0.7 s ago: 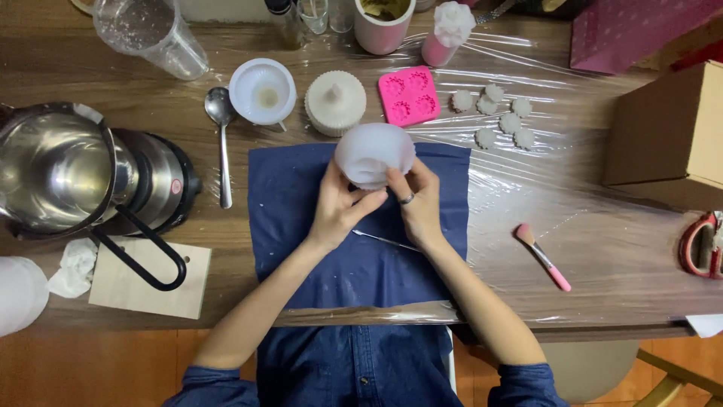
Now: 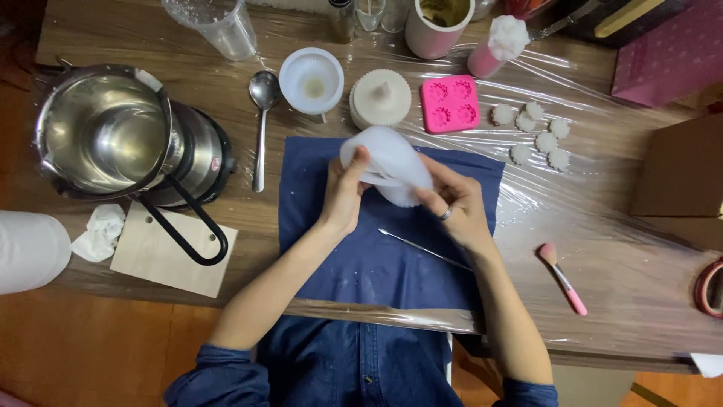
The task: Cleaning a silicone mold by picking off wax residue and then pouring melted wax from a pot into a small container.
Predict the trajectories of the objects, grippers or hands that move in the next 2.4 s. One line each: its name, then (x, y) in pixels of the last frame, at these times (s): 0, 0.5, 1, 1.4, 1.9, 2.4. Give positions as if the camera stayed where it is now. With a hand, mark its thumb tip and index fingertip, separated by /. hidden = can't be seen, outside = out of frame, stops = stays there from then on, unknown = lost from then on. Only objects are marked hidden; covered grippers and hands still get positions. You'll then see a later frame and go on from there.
translucent white round silicone mold with cross divider: (386, 165) (394, 148) (417, 169) (418, 202) (397, 208) (397, 208)
left hand: (367, 145)/(375, 154) (401, 170)/(381, 137) (420, 192)/(397, 149) (420, 209)/(410, 168) (392, 164)/(384, 160) (389, 163)/(385, 160)
right hand: (415, 187)/(414, 158) (432, 190)/(434, 137) (425, 181)/(429, 164) (476, 176)/(459, 136) (390, 114)/(399, 96) (377, 97)/(382, 88)

